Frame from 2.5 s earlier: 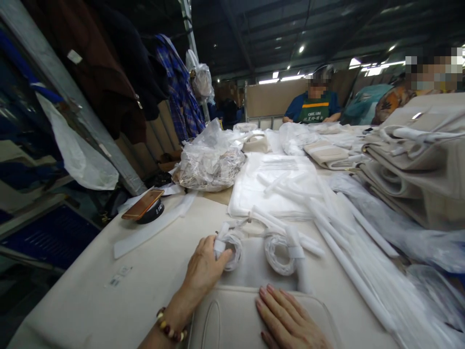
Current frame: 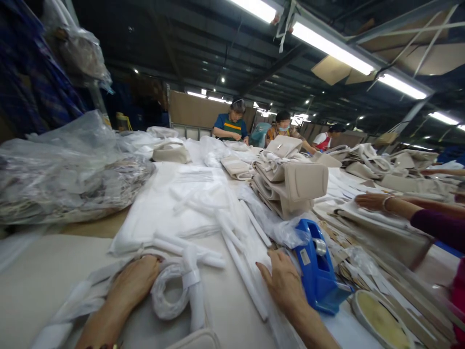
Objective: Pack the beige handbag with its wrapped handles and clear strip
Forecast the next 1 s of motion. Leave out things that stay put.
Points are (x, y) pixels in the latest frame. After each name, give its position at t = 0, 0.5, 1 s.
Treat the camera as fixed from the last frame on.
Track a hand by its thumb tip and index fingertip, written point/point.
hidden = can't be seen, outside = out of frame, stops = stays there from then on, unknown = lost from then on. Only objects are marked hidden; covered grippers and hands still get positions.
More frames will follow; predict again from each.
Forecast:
beige handbag with wrapped handles: (149, 328) (147, 327) (153, 339)
clear plastic strip: hidden (256, 255) (239, 278)
right hand: (262, 263)/(266, 262) (257, 251)/(259, 257) (232, 327)/(228, 303)

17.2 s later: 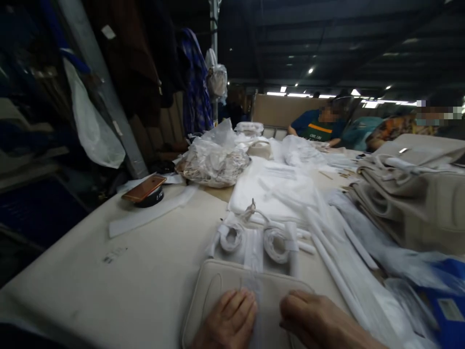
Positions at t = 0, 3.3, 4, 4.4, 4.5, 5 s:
left hand: (253, 318)/(260, 306) (243, 325)/(255, 307) (243, 314)/(254, 303) (244, 314)/(254, 304) (246, 313)/(254, 305) (248, 316)/(251, 276)
right hand: (289, 319)/(293, 336) (296, 332)/outside (260, 267)/(272, 276) (256, 271)/(255, 273) (261, 264)/(254, 260) (266, 274)/(261, 259)

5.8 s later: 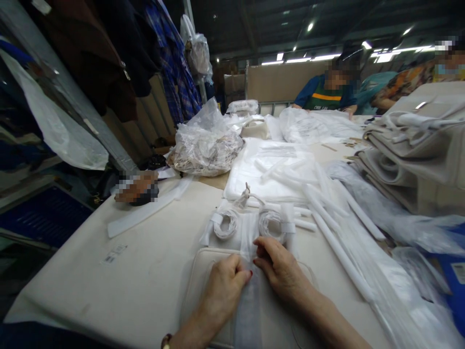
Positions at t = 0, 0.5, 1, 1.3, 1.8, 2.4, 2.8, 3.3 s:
clear plastic strip: (248, 267) (251, 277) (252, 280) (250, 278) (250, 278) (250, 279) (250, 280) (249, 283)
left hand: (246, 273)/(241, 280) (255, 284)/(252, 286) (259, 288)/(254, 287) (258, 286)/(251, 280) (256, 287)/(250, 285) (248, 292)/(244, 305) (249, 288)/(249, 300) (243, 290)/(242, 302)
right hand: (262, 258)/(254, 246) (266, 264)/(253, 248) (269, 285)/(254, 249) (265, 276)/(253, 244) (261, 274)/(253, 243) (258, 277)/(257, 244) (262, 277)/(256, 253) (279, 312)/(261, 279)

